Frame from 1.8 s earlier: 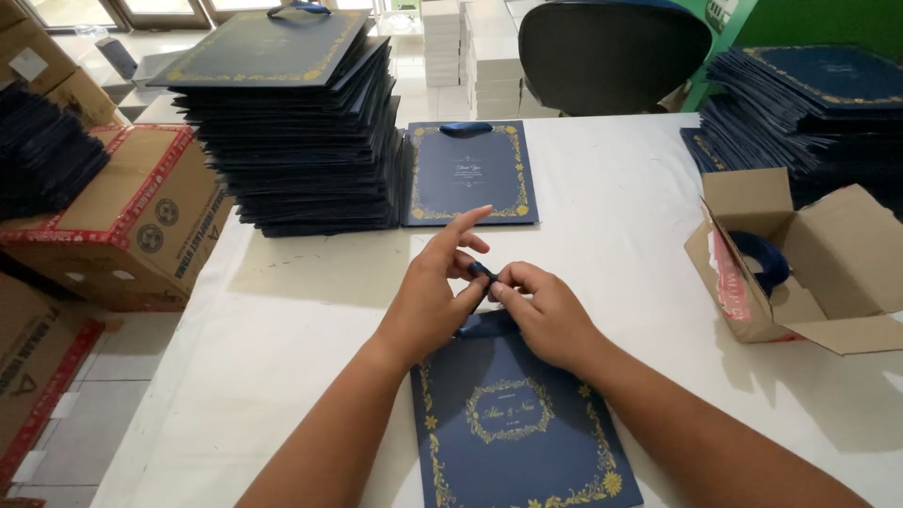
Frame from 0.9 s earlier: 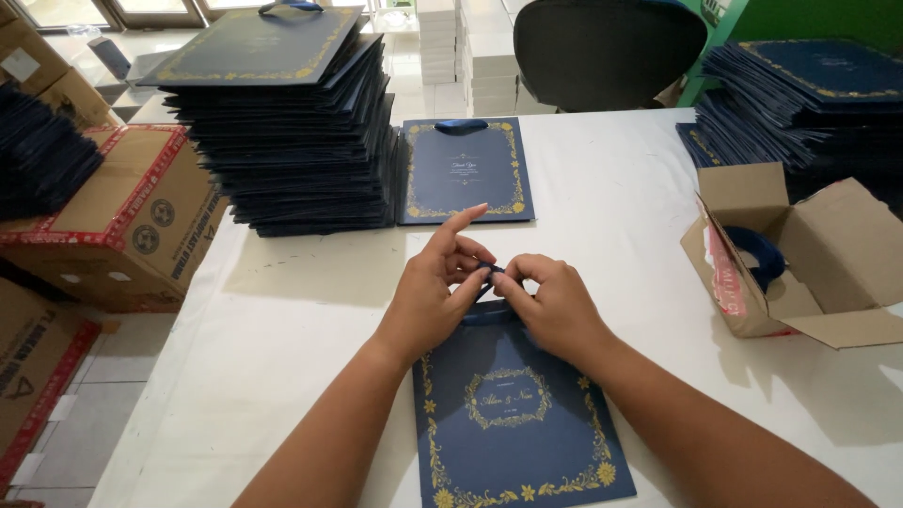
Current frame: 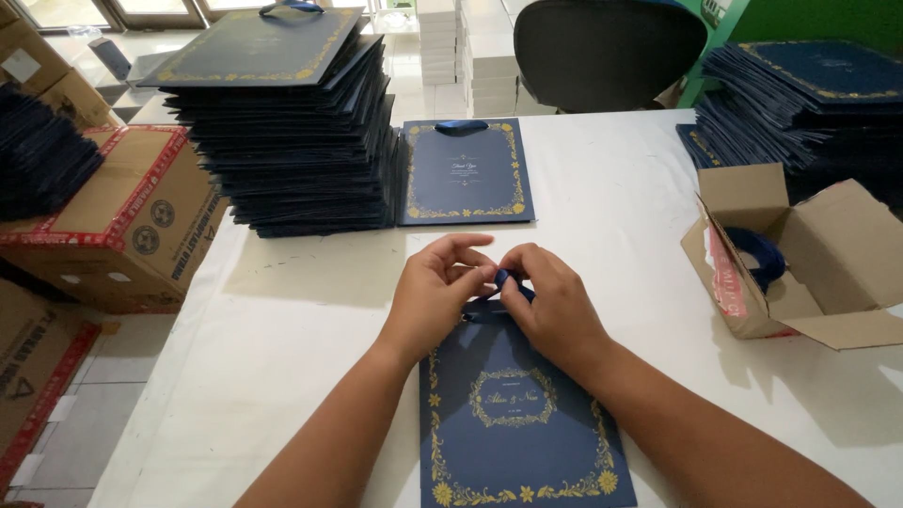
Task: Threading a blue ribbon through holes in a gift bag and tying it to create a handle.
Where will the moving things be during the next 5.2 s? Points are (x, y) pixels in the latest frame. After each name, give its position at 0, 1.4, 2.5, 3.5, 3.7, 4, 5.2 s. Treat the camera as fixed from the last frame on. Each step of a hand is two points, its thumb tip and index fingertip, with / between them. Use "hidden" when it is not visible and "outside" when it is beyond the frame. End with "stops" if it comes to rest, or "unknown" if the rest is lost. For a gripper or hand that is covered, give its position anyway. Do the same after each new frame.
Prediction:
navy gift bag with gold border: (518, 402) (518, 402) (518, 402) (518, 402) (518, 402) (518, 402) (538, 406)
blue satin ribbon: (504, 281) (494, 269) (491, 266) (513, 270) (516, 282) (516, 290) (551, 251)
left hand: (494, 269)/(494, 238) (486, 258)/(490, 257) (485, 255)/(484, 250) (505, 282)/(516, 282) (501, 292)/(511, 292) (498, 289)/(508, 291) (479, 318)/(469, 317)
right hand: (506, 276)/(502, 270) (502, 265)/(498, 265) (502, 266)/(490, 271) (492, 283)/(503, 252) (499, 283)/(505, 276) (506, 284)/(514, 277) (577, 215)/(574, 216)

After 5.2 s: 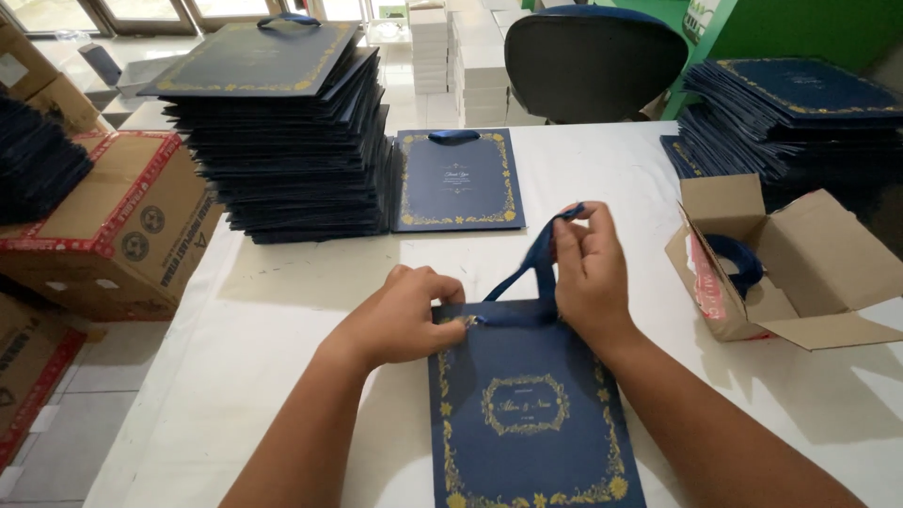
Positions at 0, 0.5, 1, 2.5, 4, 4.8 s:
navy gift bag with gold border: (528, 405) (628, 390) (618, 498) (587, 471) (623, 300) (522, 402)
blue satin ribbon: (540, 258) (751, 401) (593, 481) hidden (535, 223) hidden
left hand: (472, 323)/(461, 322) (549, 429)/(554, 461) outside outside (453, 287)/(435, 257) (529, 379)/(520, 309)
right hand: (565, 223)/(562, 224) outside/(873, 294) (650, 483)/(618, 458) outside/(612, 465) (609, 391)/(622, 365) (771, 274)/(772, 276)

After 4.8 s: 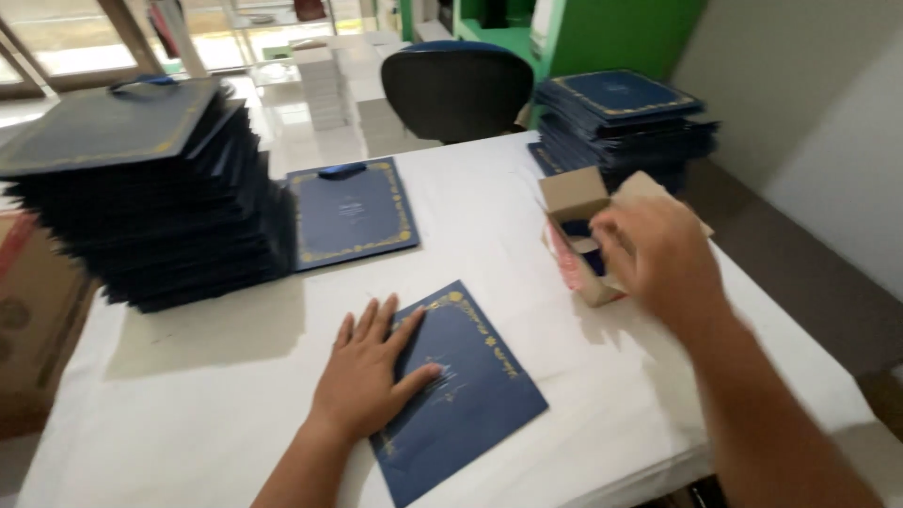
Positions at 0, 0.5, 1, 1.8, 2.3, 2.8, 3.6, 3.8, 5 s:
blue satin ribbon: hidden (597, 244) (596, 197) (418, 337) (452, 290) (485, 282) stops
right hand: (596, 233)/(598, 234) (600, 229)/(606, 234) (646, 152)/(643, 166) (418, 332)/(407, 328) (530, 247)/(514, 233) (415, 345)/(396, 296) (416, 342)/(409, 323) (427, 325)/(418, 312) (422, 333)/(419, 341)

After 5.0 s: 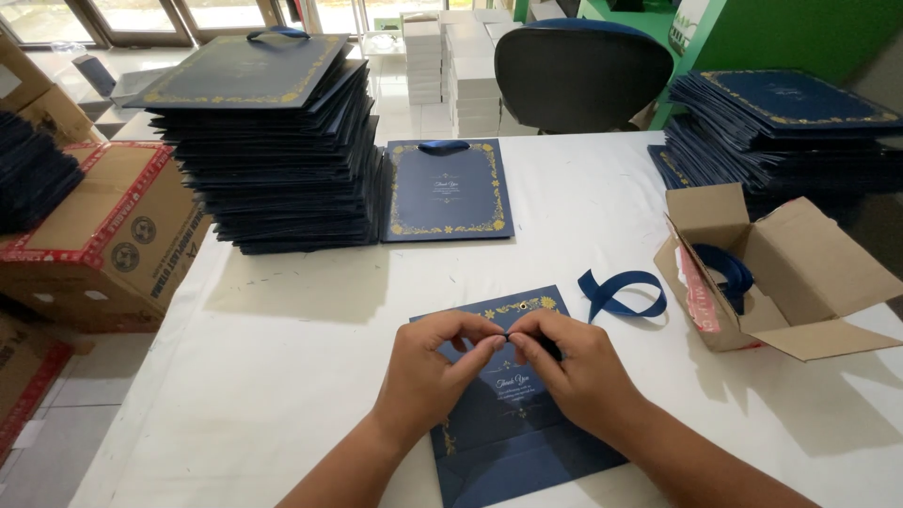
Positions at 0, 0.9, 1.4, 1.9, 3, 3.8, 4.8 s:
blue satin ribbon: (604, 296) (602, 295) (606, 299) (605, 299) (605, 300) (612, 300) (636, 286)
left hand: (502, 340)/(504, 333) (501, 340)/(509, 331) (500, 345)/(506, 342) (505, 344)/(510, 337) (496, 346)/(507, 349) (496, 345)/(502, 326) (508, 318)/(499, 279)
right hand: (514, 339)/(508, 346) (514, 341)/(510, 347) (521, 347)/(514, 340) (519, 346)/(513, 344) (522, 349)/(508, 351) (512, 340)/(509, 349) (540, 303)/(543, 304)

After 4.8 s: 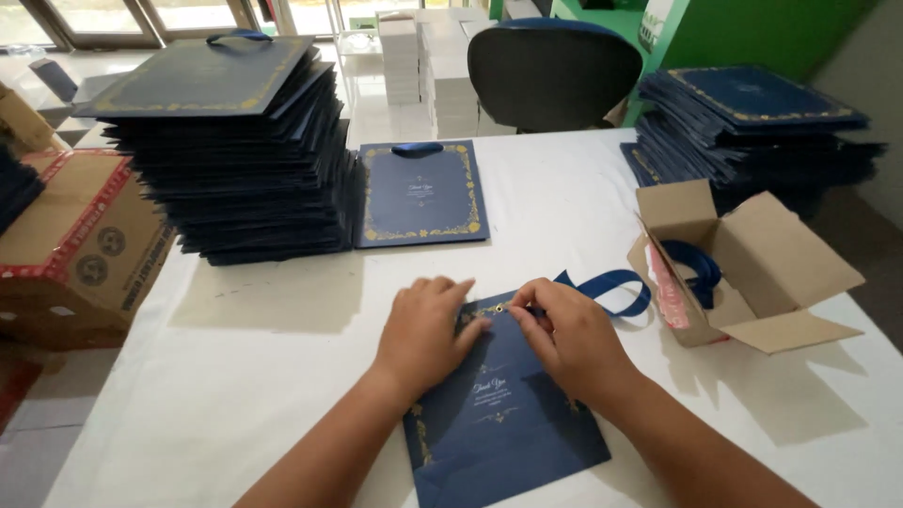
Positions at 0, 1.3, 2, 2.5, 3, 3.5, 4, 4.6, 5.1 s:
navy gift bag with gold border: (497, 402) (499, 438) (491, 437) (497, 438) (487, 438) (478, 438) (518, 444) stops
blue satin ribbon: (604, 286) (579, 294) (577, 322) (522, 355) (457, 300) (348, 267) (460, 321) (452, 296) (454, 349)
left hand: (481, 322)/(472, 283) (461, 337)/(478, 344) (411, 282)/(415, 283) (516, 378)/(501, 340) (441, 285)/(473, 318) (300, 205)/(369, 219) (469, 313)/(486, 299) (405, 276)/(412, 282) (486, 331)/(470, 343)
right hand: (511, 307)/(515, 307) (497, 349)/(503, 353) (469, 380)/(467, 330) (535, 366)/(540, 361) (464, 364)/(505, 379) (430, 391)/(429, 299) (484, 379)/(481, 285) (568, 293)/(568, 228) (469, 359)/(475, 288)

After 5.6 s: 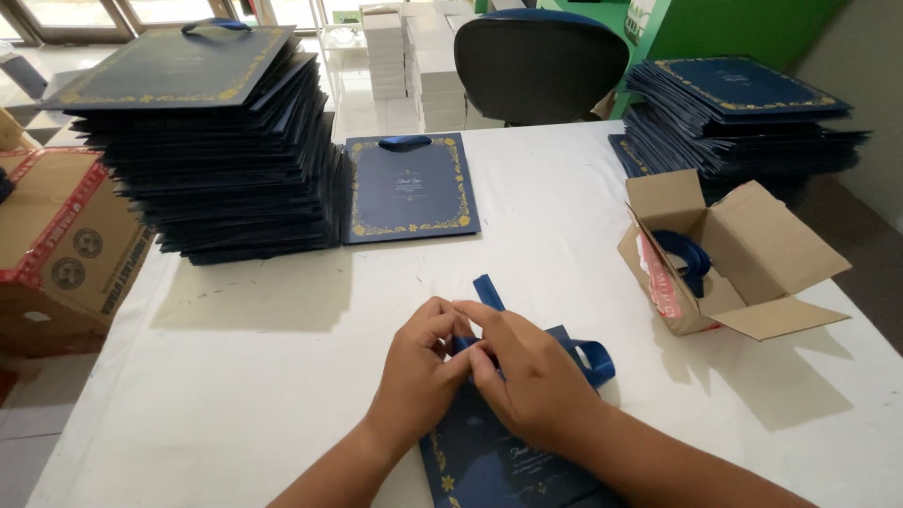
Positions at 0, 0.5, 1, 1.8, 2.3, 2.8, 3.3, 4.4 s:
blue satin ribbon: (543, 346) (517, 339) (515, 338) (508, 336) (507, 328) (512, 338) (509, 335) (559, 355)
left hand: (480, 345)/(463, 354) (443, 312)/(462, 292) (468, 334)/(473, 332) (462, 335)/(470, 332) (453, 340)/(468, 340) (449, 336)/(467, 335) (464, 328)/(470, 339) (457, 358)/(449, 368)
right hand: (476, 352)/(456, 306) (474, 343)/(478, 337) (482, 338)/(478, 337) (485, 340)/(480, 333) (479, 346)/(473, 345) (477, 333)/(474, 339) (478, 337)/(476, 330) (483, 377)/(487, 379)

